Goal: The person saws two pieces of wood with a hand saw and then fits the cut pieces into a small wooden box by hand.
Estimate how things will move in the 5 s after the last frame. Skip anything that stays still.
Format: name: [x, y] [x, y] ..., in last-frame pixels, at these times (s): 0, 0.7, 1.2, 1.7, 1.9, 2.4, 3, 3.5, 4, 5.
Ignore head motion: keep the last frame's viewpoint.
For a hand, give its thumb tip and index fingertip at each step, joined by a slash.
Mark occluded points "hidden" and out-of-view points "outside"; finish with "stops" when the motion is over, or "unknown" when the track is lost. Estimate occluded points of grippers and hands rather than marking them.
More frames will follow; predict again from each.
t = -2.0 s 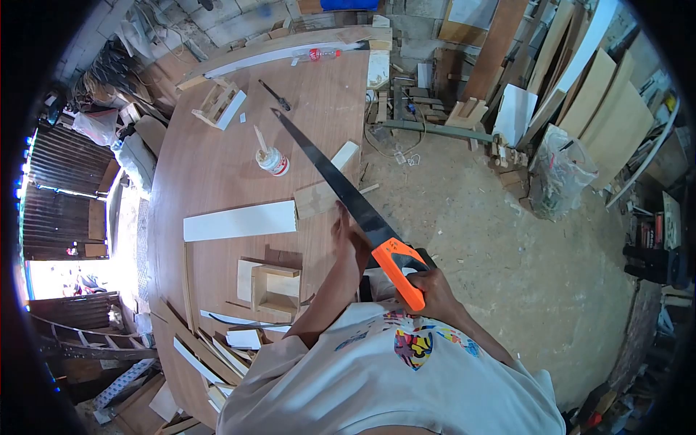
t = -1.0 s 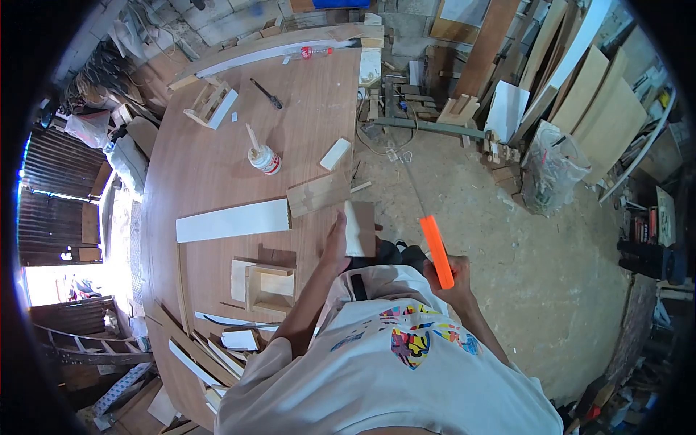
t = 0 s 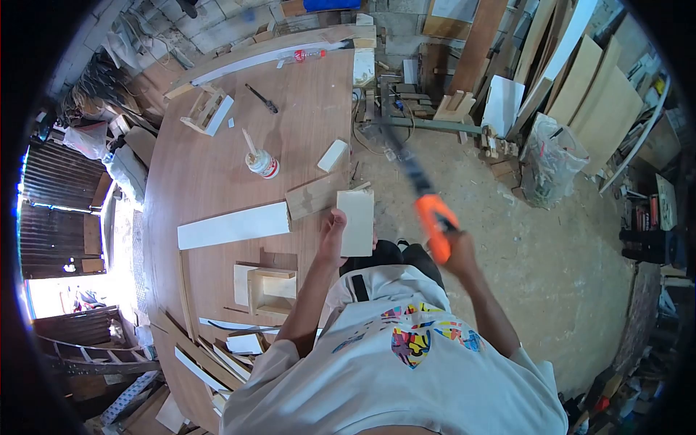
hand saw with orange handle: [414, 176] [368, 186] [347, 202] [352, 204] [351, 205] [483, 212] [457, 266] [457, 275] [453, 272] [389, 254]
small pale rectangular wood block: [356, 223] [353, 208] [347, 216] [342, 223] [342, 224] [338, 225] [350, 223] [349, 224] [339, 230] [346, 259]
left hand: [331, 208]/[365, 206] [355, 214]/[360, 193] [355, 218]/[353, 202] [352, 222]/[347, 205] [348, 225]/[349, 214] [310, 212]/[346, 202] [324, 206]/[365, 206] [345, 230]/[346, 210] [338, 224]/[330, 216] [346, 248]/[344, 240]
right hand: [433, 249]/[438, 248] [434, 291]/[451, 290] [430, 299]/[443, 288] [425, 281]/[438, 279] [428, 274]/[435, 273] [480, 238]/[486, 243] [455, 279]/[456, 284] [453, 286]/[456, 293] [451, 278]/[452, 285] [386, 263]/[393, 264]

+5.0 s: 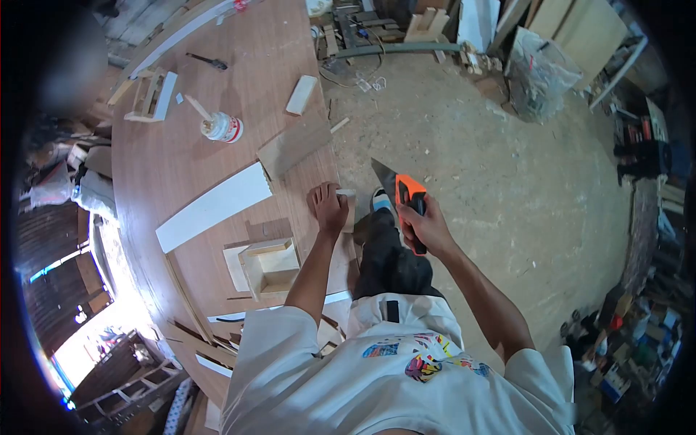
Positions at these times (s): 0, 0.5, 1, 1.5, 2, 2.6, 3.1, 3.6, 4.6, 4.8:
hand saw with orange handle: [400, 196] [384, 205] [374, 190] [370, 190] stops
right hand: [399, 207]/[407, 207] [386, 206]/[395, 210] [380, 183]/[387, 188] [373, 180]/[379, 181] [379, 178]/[384, 177] [377, 175]/[381, 176] [382, 185]/[388, 185] stops

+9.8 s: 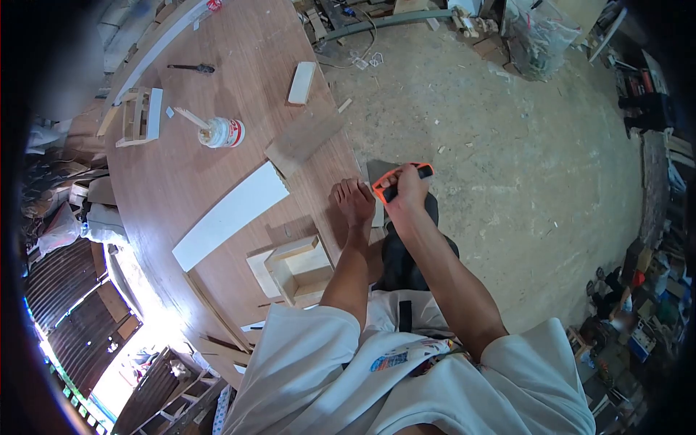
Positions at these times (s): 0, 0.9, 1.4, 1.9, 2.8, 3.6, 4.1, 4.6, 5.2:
hand saw with orange handle: [387, 179] [475, 195] [473, 175] [436, 144] [452, 144] [397, 152] [395, 157] [398, 165] [412, 168]
small pale rectangular wood block: [374, 206] [373, 203] [339, 179] [335, 181] [351, 174] [369, 176] [372, 181] [374, 183] [376, 185]
left hand: [361, 182]/[357, 183] [379, 186]/[368, 178] [353, 183]/[348, 174] [360, 179]/[359, 171] [366, 174]/[337, 159] [369, 165]/[367, 163] [373, 168]/[370, 168] stops
right hand: [399, 168]/[400, 169] [476, 208]/[478, 211] [476, 191]/[480, 191] [440, 144]/[447, 148] [443, 147]/[448, 143] [399, 153]/[403, 147] [383, 151]/[390, 151] [378, 154]/[384, 155] [396, 158]/[403, 154]

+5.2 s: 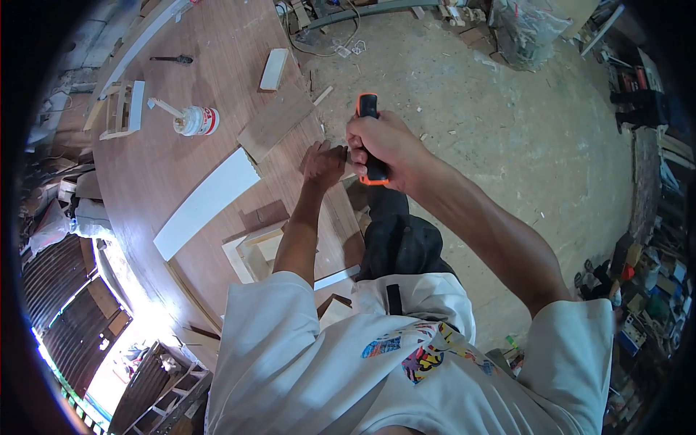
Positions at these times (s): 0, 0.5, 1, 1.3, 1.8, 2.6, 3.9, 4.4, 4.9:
hand saw with orange handle: [367, 145] [370, 150] [366, 158] [363, 155] [350, 148] [352, 151] [367, 154] [423, 170] [397, 178]
right hand: [349, 134]/[356, 130] [355, 142]/[365, 139] [349, 149]/[357, 141] [351, 150]/[360, 144] [330, 139]/[335, 134] [336, 146]/[342, 139] [368, 144]/[372, 145] [408, 181]/[414, 180] [399, 187]/[407, 184]

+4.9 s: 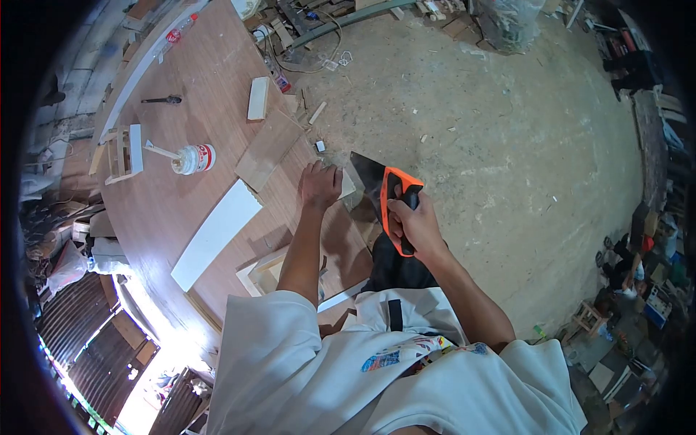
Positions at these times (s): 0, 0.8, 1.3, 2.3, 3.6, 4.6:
hand saw with orange handle: [386, 194] [370, 205] [316, 128] [243, 160] [235, 164] [237, 175]
small pale rectangular wood block: [341, 185] [334, 180] [321, 194] [296, 283] [296, 265] [299, 270]
left hand: [341, 172]/[333, 174] [348, 180]/[337, 165] [334, 201]/[315, 180] [307, 289]/[304, 289] [308, 271]/[307, 271] [311, 282]/[306, 281]
right hand: [389, 202]/[397, 198] [381, 218]/[384, 210] [400, 191]/[393, 173] [301, 180]/[282, 170] [285, 187]/[271, 176] [293, 258]/[288, 260]

